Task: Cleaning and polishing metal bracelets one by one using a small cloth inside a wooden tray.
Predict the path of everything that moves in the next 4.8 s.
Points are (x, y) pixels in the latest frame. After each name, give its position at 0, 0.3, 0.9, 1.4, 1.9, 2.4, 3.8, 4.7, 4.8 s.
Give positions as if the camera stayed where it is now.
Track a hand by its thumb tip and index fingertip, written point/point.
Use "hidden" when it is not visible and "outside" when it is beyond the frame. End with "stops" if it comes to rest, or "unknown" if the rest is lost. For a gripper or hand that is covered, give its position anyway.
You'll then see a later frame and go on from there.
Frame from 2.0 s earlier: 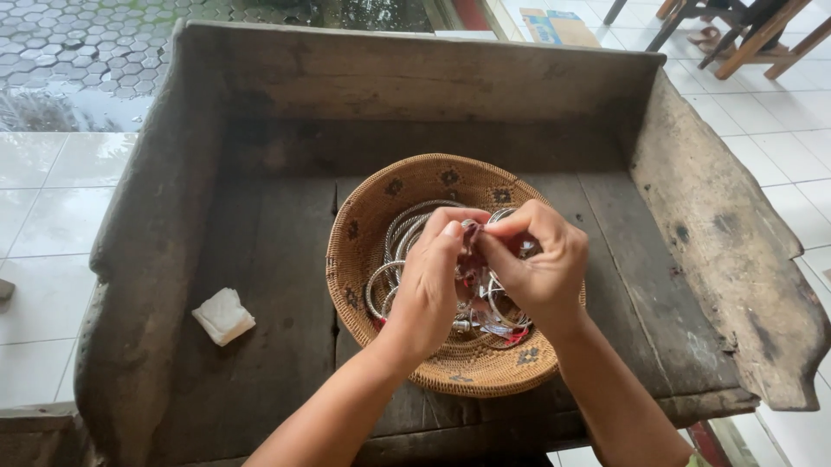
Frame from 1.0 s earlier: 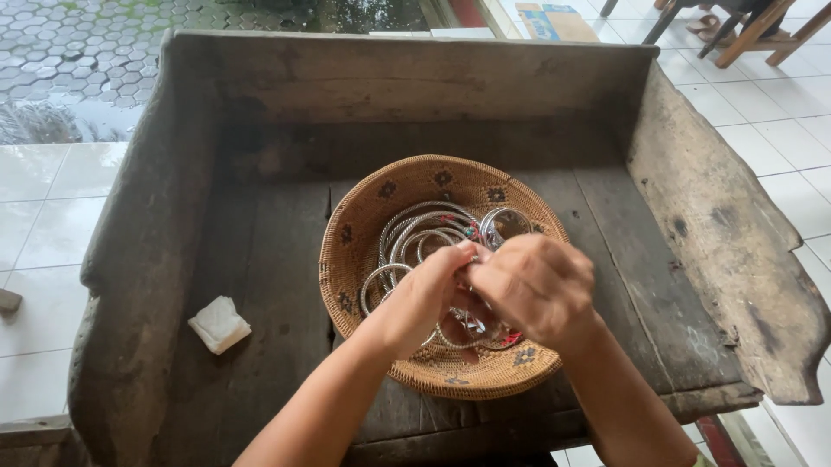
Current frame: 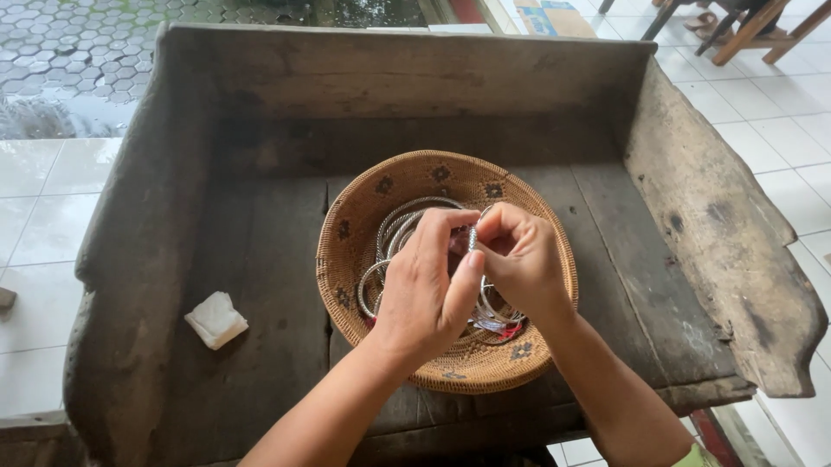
textured silver bracelet: (473, 243) (465, 249) (480, 233) (480, 290) (467, 243) (456, 244) (455, 269) (454, 272) (460, 269)
small pink polishing cloth: (461, 241) (462, 240) (464, 236) (468, 249) (473, 265) (464, 247) (482, 226) (453, 234) (462, 220)
left hand: (477, 254)/(477, 209) (455, 224)/(488, 244) (470, 276)/(418, 159) (511, 319)/(502, 248) (452, 250)/(480, 229) (445, 239)/(478, 214) (436, 210)/(482, 222) (428, 213)/(482, 212) (436, 208)/(480, 206)
right hand: (462, 240)/(471, 246) (460, 233)/(464, 251) (473, 234)/(484, 229) (454, 279)/(458, 273) (472, 234)/(479, 251) (460, 234)/(474, 236) (497, 208)/(504, 204) (460, 237)/(448, 237) (473, 226)/(468, 220)

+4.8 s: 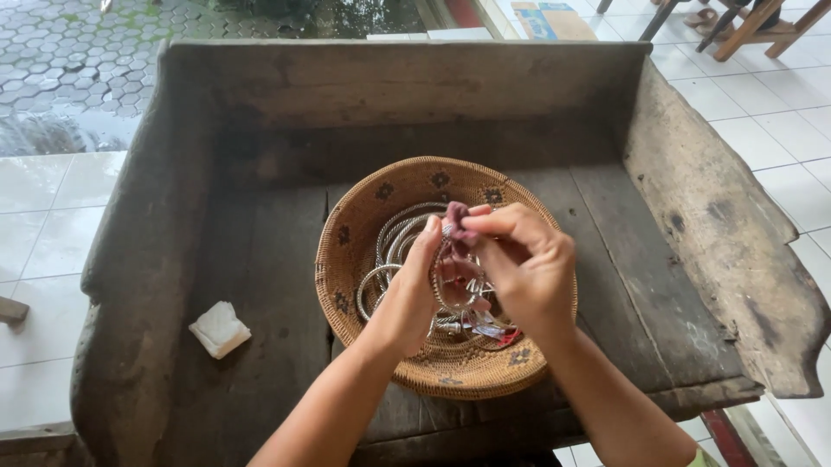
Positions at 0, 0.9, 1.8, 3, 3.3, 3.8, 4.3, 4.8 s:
textured silver bracelet: (457, 274) (463, 273) (459, 252) (446, 225) (451, 219) stops
small pink polishing cloth: (457, 226) (462, 217) (479, 245) (474, 245) (467, 234) (477, 235) (475, 232) (495, 217)
left hand: (430, 215)/(476, 211) (470, 234)/(486, 222) (497, 280)/(470, 200) (482, 262)/(447, 173) (474, 263)/(457, 181) (482, 267)/(454, 177) (490, 269)/(457, 181) (476, 254)/(448, 174)
right hand: (468, 232)/(463, 226) (472, 241)/(456, 228) (483, 242)/(490, 233) (485, 244)/(488, 229) (473, 233)/(477, 224) (477, 236)/(484, 229) (480, 241)/(489, 230) (510, 218)/(502, 207)

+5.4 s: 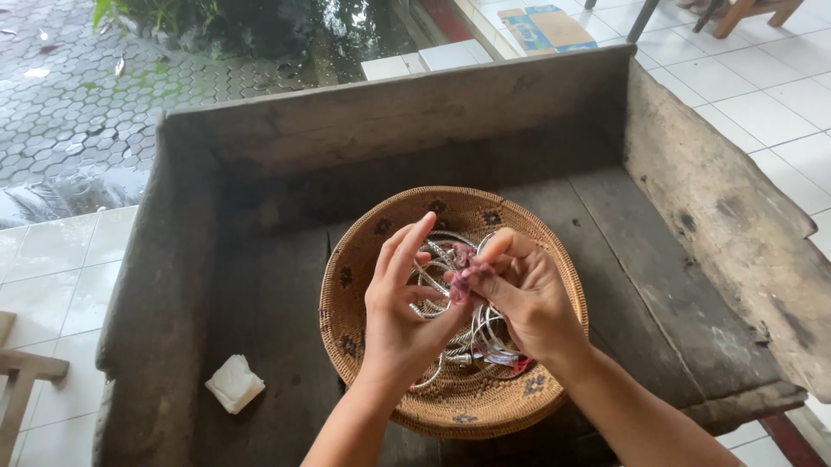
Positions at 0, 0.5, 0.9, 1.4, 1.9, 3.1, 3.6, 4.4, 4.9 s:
textured silver bracelet: (439, 266) (453, 270) (452, 271) (442, 271) (455, 273) (436, 269) (444, 270) (445, 271) (438, 274)
small pink polishing cloth: (464, 272) (489, 248) (471, 276) (460, 276) (485, 264) (463, 270) (471, 268) (482, 257) (462, 275)
left hand: (475, 295)/(432, 219) (476, 299)/(444, 230) (469, 304)/(450, 237) (463, 301)/(445, 232) (468, 305)/(450, 230) (466, 302)/(433, 224) (463, 303)/(438, 226) (465, 301)/(432, 222) (455, 296)/(427, 221)
right hand: (470, 277)/(478, 269) (502, 245)/(501, 234) (474, 274)/(477, 268) (464, 287)/(471, 275) (479, 258)/(486, 254) (466, 282)/(473, 270) (463, 264)/(457, 254) (476, 242)/(473, 245) (458, 265)/(454, 253)

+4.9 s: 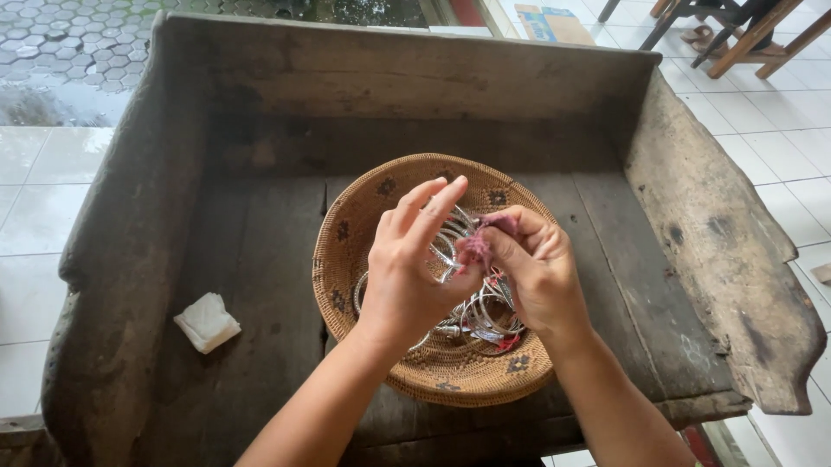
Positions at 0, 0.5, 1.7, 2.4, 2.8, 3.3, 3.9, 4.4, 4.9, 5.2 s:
small pink polishing cloth: (479, 243) (500, 229) (499, 227) (469, 239) (487, 242) (484, 231) (468, 228) (475, 245) (480, 240) (491, 218)
left hand: (469, 263)/(462, 179) (477, 266)/(449, 172) (474, 261)/(449, 169) (470, 261)/(437, 167) (480, 275)/(468, 180) (479, 261)/(455, 174) (474, 261)/(448, 173) (490, 275)/(462, 183) (483, 273)/(473, 184) (482, 269)/(461, 180)
right hand: (478, 231)/(475, 220) (514, 208)/(508, 208) (513, 208)/(507, 207) (489, 240)/(478, 233) (490, 232)/(484, 222) (497, 217)/(486, 215) (492, 232)/(484, 226) (490, 227)/(487, 219) (489, 229)/(492, 229) (505, 210)/(501, 213)

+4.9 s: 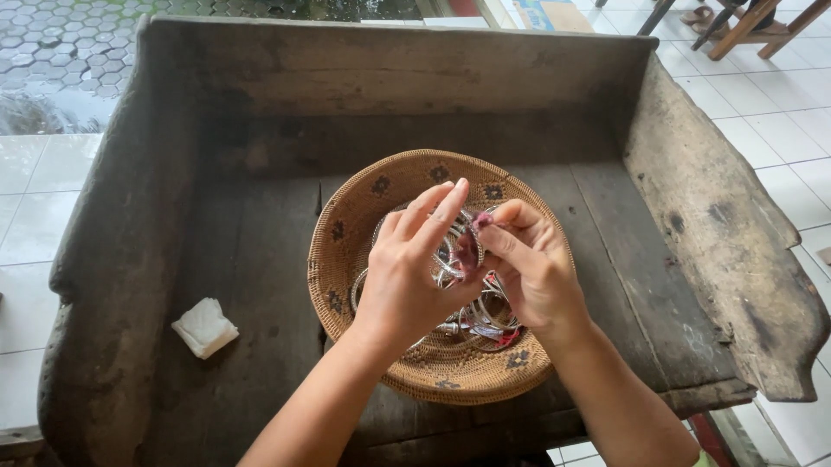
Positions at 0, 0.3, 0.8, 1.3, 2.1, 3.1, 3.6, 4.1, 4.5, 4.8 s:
small pink polishing cloth: (475, 237) (486, 215) (468, 232) (470, 237) (472, 237) (473, 236) (475, 244) (467, 242) (469, 226) (468, 232)
left hand: (479, 271)/(465, 182) (477, 268)/(453, 178) (478, 268)/(450, 176) (476, 271)/(450, 180) (486, 272)/(458, 180) (482, 269)/(475, 187) (485, 282)/(477, 190) (490, 289)/(484, 193) (471, 266)/(458, 174) (482, 273)/(462, 188)
right hand: (485, 226)/(487, 226) (500, 206)/(496, 209) (478, 229)/(486, 226) (476, 230)/(483, 237) (483, 223)/(488, 225) (481, 221)/(484, 228) (482, 229)/(485, 234) (484, 232)/(486, 233) (471, 242)/(479, 238) (488, 216)/(482, 224)

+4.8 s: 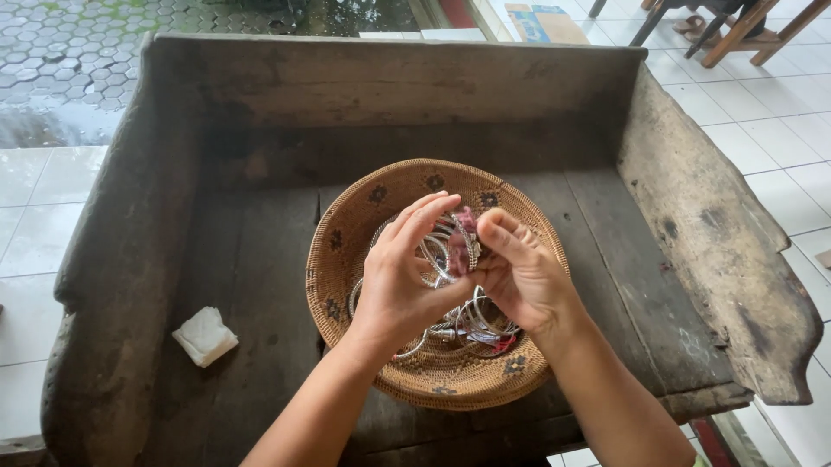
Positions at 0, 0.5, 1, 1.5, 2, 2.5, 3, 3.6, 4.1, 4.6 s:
textured silver bracelet: (460, 244) (456, 249) (447, 240) (442, 235) (442, 234) (449, 240) (438, 233) (442, 239) (433, 233) (427, 229)
small pink polishing cloth: (462, 239) (470, 243) (456, 243) (460, 240) (478, 219) (463, 244) (470, 215) (448, 232) (442, 239) (443, 239)
left hand: (476, 279)/(454, 196) (484, 278)/(462, 195) (473, 273)/(438, 189) (474, 260)/(430, 176) (481, 272)/(437, 180) (480, 270)/(451, 186) (488, 276)/(441, 184) (473, 280)/(431, 189) (463, 270)/(417, 188) (447, 268)/(411, 179)
right hand: (481, 223)/(476, 231) (480, 228)/(484, 223) (469, 231)/(471, 227) (462, 234)/(467, 232) (496, 214)/(489, 214) (463, 235)/(471, 231) (477, 230)/(480, 213) (463, 239)/(461, 228) (461, 246)/(460, 235) (448, 257)/(453, 245)

